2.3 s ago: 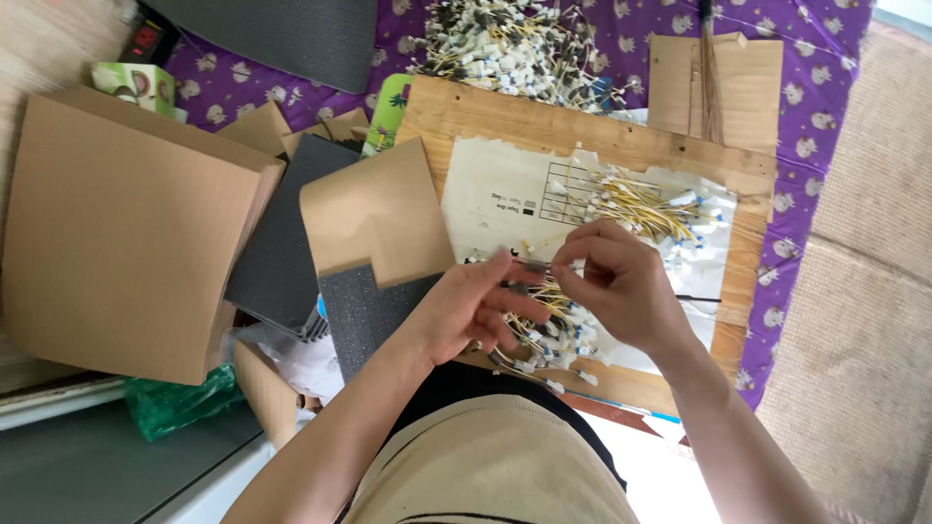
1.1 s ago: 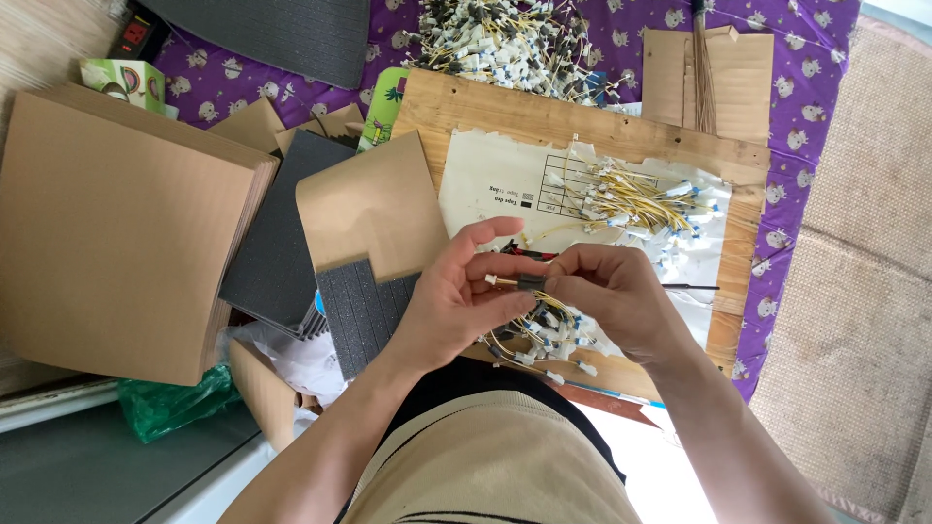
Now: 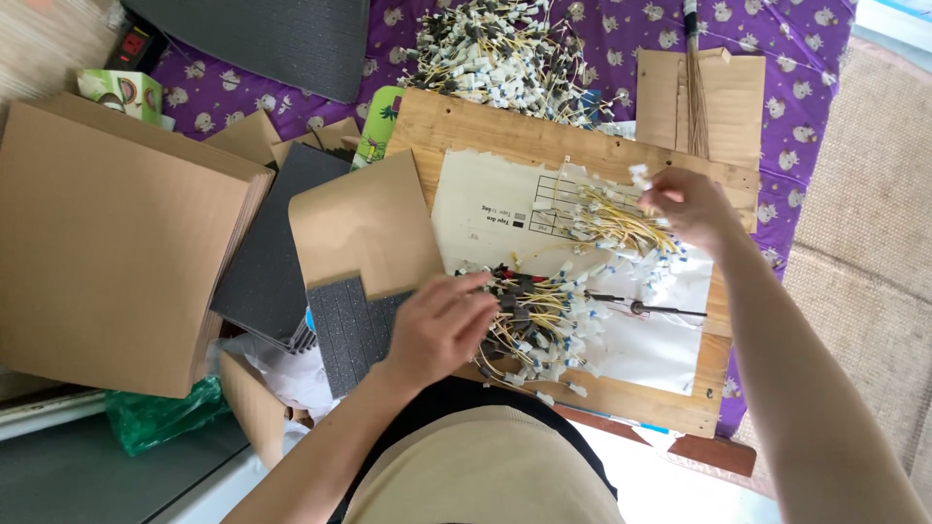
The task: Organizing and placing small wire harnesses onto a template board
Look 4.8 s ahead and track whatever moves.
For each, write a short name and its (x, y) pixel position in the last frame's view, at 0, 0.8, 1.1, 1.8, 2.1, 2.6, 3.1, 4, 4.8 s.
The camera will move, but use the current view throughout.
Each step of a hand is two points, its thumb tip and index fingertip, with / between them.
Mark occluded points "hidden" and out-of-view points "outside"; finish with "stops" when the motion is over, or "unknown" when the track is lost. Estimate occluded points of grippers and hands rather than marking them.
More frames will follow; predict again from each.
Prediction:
bundle of foam-wrapped wire harnesses: (533, 317) (529, 319) (530, 317) (532, 320) (530, 328) (531, 324) (529, 325) (484, 139) (491, 174)
small bunch of yellow wire harnesses: (652, 201) (759, 160) (806, 186) (822, 244) (847, 287) (859, 336) (830, 318) (800, 305) (653, 300)
left hand: (494, 309)/(495, 306) (509, 345)/(587, 334) (534, 336)/(591, 310) (535, 332)/(609, 302) (553, 343)/(596, 312) (523, 334)/(567, 296) (534, 321)/(575, 303) (490, 163)/(502, 98) (540, 172)/(536, 161)
right hand: (644, 192)/(638, 195) (779, 107)/(764, 128) (863, 115)/(793, 138) (787, 218)/(781, 195) (818, 257)/(798, 238) (830, 303)/(811, 283) (798, 288)/(782, 268) (770, 293)/(767, 253) (623, 282)/(605, 304)

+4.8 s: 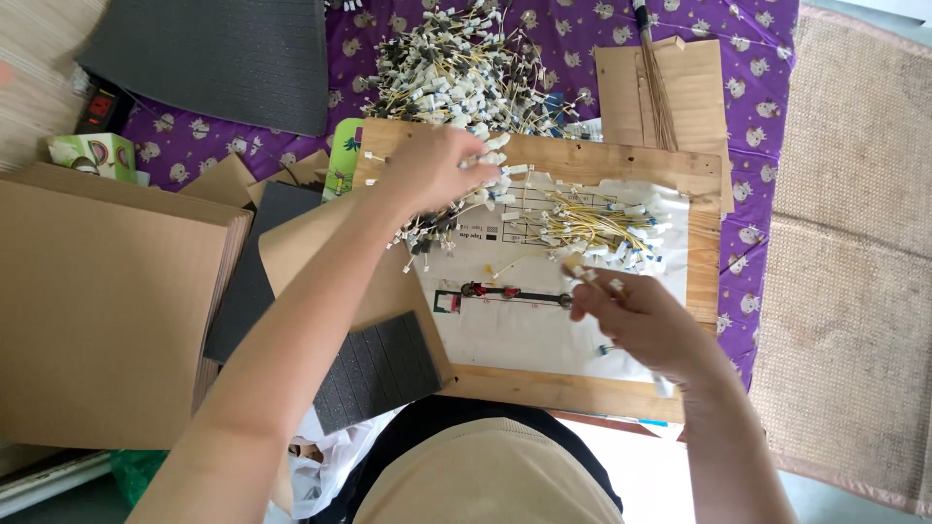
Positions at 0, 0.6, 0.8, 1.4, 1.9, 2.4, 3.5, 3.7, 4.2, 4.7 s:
small bunch of yellow wire harnesses: (612, 303) (554, 318) (543, 294) (522, 289) (541, 288) (539, 285) (546, 283) (556, 288) (556, 310) (554, 312)
brown backing sheet with gray foam pads: (357, 307) (357, 307) (357, 307) (346, 310) (346, 312) (334, 321) stops
yellow wire harness with gray foam: hidden hidden hidden hidden hidden (495, 293) (502, 295) (499, 302) (497, 314) (495, 324)
left hand: (490, 189)/(486, 179) (485, 277)/(483, 271) (421, 265)/(426, 263) (406, 342)/(416, 312) (408, 350)/(404, 334) (494, 314)/(484, 318) (495, 316)/(497, 341) (453, 284)/(499, 300) (503, 331)/(485, 288) (490, 353)/(475, 274)
right hand: (581, 288)/(568, 312) (509, 304)/(515, 311) (502, 298)/(509, 298) (496, 295)/(502, 285) (505, 309)/(512, 298) (498, 305)/(508, 292) (510, 292)/(522, 284) (517, 308)/(524, 299) (515, 327)/(519, 315) (508, 331)/(512, 325)

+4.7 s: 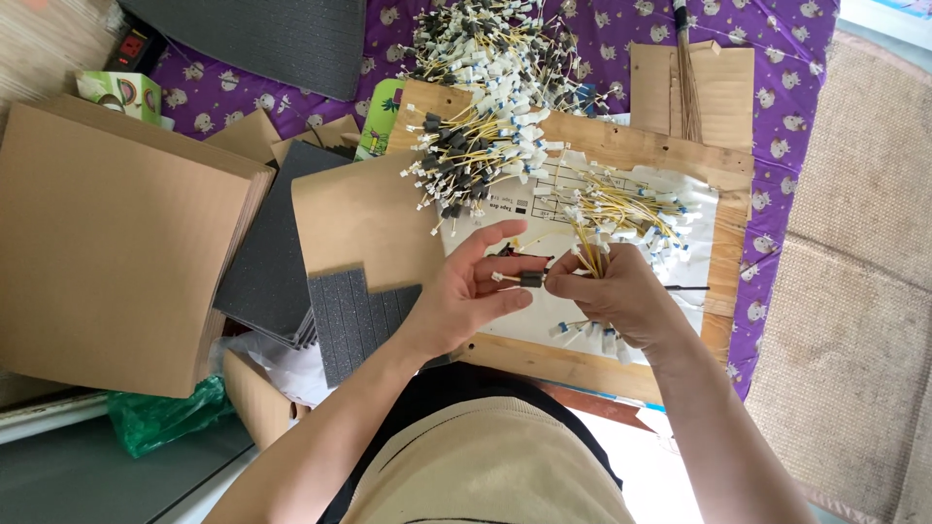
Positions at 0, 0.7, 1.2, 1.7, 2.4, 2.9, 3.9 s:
small bunch of yellow wire harnesses: (594, 274) (568, 294) (552, 262) (565, 269) (569, 265) stops
yellow wire harness with gray foam: (536, 279) (521, 302) (514, 286) hidden hidden hidden hidden
left hand: (530, 305)/(522, 228) (535, 268)/(535, 265) (492, 248)/(496, 249) (412, 315)/(425, 286) (413, 318)/(413, 295) (516, 289)/(501, 287) (529, 275)/(515, 302)
right hand: (547, 289)/(551, 284) (525, 297)/(527, 288) (524, 259)/(525, 254) (543, 283)/(544, 267) (539, 278)/(541, 270) stops

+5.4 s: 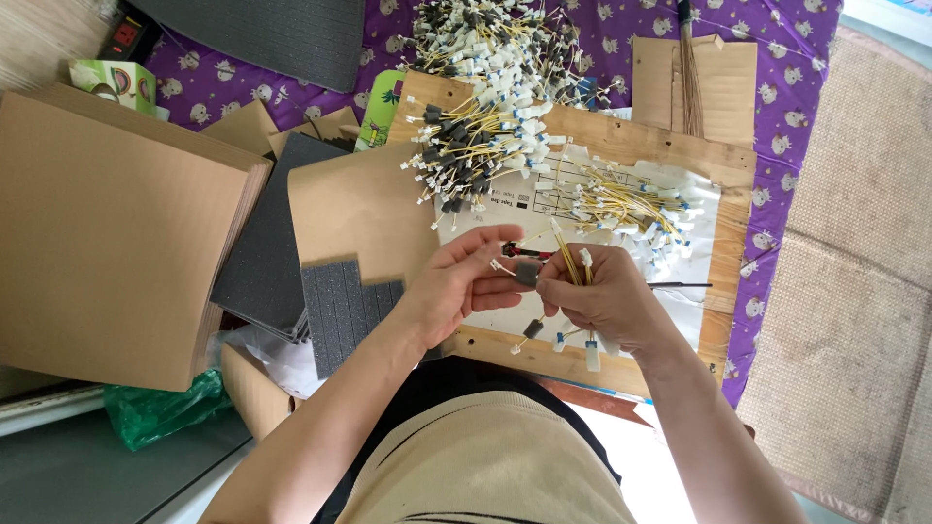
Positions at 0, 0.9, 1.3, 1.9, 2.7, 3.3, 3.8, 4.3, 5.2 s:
small bunch of yellow wire harnesses: (578, 284) (583, 290) (621, 281) (577, 257) (560, 253) (578, 249) (578, 249) (581, 248) (587, 261)
yellow wire harness with gray foam: (542, 323) (529, 304) (524, 304) (515, 304) stops
yellow wire harness with gray foam: (530, 274) (544, 276) (526, 288) (512, 299) stops
left hand: (499, 245)/(517, 235) (538, 321)/(547, 269) (515, 297)/(518, 281) (487, 284)/(494, 274) (355, 296)/(363, 261) (382, 274)/(359, 272) (531, 269)/(516, 273) (539, 251)/(519, 268) (537, 276)/(531, 229)
right hand: (537, 294)/(541, 287) (560, 268)/(545, 263) (611, 255)/(599, 236) (544, 251)/(543, 234) (534, 256)/(527, 251) (540, 264)/(538, 251) (543, 266)/(540, 249) (547, 267)/(540, 254) (546, 261)/(548, 254)

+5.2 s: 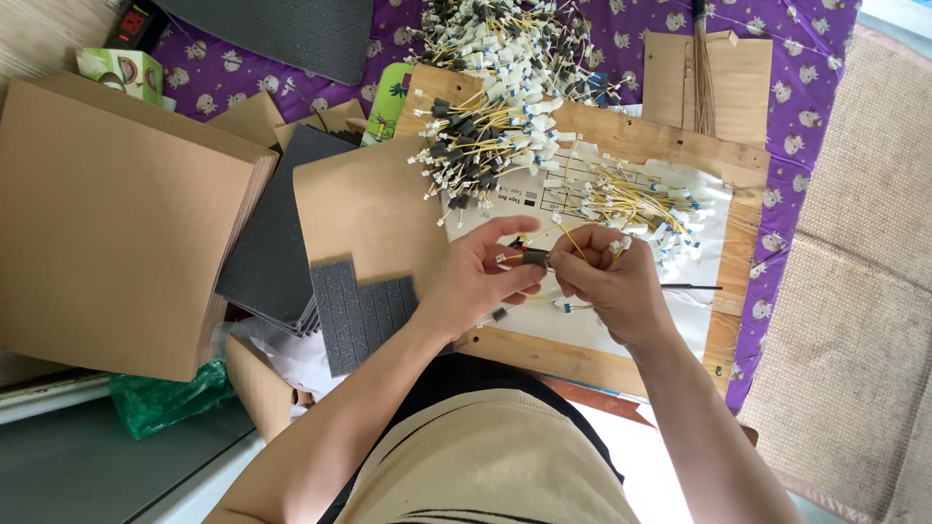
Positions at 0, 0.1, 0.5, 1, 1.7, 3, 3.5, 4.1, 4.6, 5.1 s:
small bunch of yellow wire harnesses: (594, 262) (594, 263) (587, 267) (594, 268) (564, 260) (565, 265) stops
yellow wire harness with gray foam: (539, 258) (536, 257) (532, 257) (542, 263) (529, 270) (546, 274) hidden hidden hidden (548, 286)
left hand: (543, 277)/(538, 228) (544, 271)/(527, 221) (539, 270)/(534, 252) (544, 290)/(540, 223) (419, 241)/(411, 221) (350, 297)/(349, 268) (352, 297)/(340, 292) (485, 271)/(473, 247) (534, 268)/(521, 266) (542, 256)/(522, 263)
right hand: (553, 261)/(554, 254) (551, 264)/(551, 258) (543, 267)/(545, 261) (556, 265)/(551, 264) (537, 256)/(529, 236) (549, 273)/(535, 235) (551, 268)/(539, 245) stops

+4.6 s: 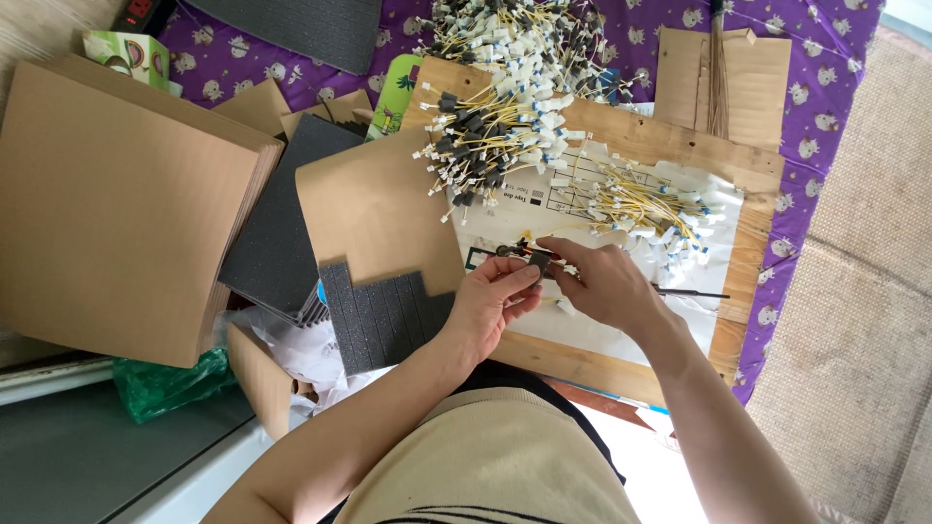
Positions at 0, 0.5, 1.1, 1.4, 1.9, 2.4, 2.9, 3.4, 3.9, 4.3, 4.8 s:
small bunch of yellow wire harnesses: (575, 268) (577, 271) (603, 275) (598, 292) (589, 300) (591, 303) (593, 305) (591, 300) (570, 301) (581, 272) (560, 268)
yellow wire harness with gray foam: hidden (552, 288) (552, 313) (551, 328) (541, 322) (537, 324) (545, 328) (540, 335) (529, 308) (547, 301) (545, 299)
yellow wire harness with gray foam: (540, 258) (541, 257) (549, 266) (542, 282) (539, 294) (534, 274) (538, 284) (532, 300) (524, 299) (542, 290) (539, 292)
left hand: (539, 270)/(526, 266) (547, 258)/(527, 263) (561, 312)/(547, 313) (536, 294)/(549, 300) (533, 285)/(535, 280) (532, 284)/(515, 266) (527, 290)/(522, 241) (535, 309)/(529, 272) (525, 275)/(530, 265) (514, 289)/(507, 256) (430, 278)/(441, 255)
right hand: (560, 271)/(542, 242) (555, 277)/(545, 248) (567, 268)/(563, 263) (560, 287)/(561, 287) (557, 297)/(553, 298) (551, 291)/(549, 289) (555, 295)/(552, 299) (544, 309)/(537, 298) (545, 306)/(537, 311) (551, 269)/(550, 257) (541, 262)/(540, 253)

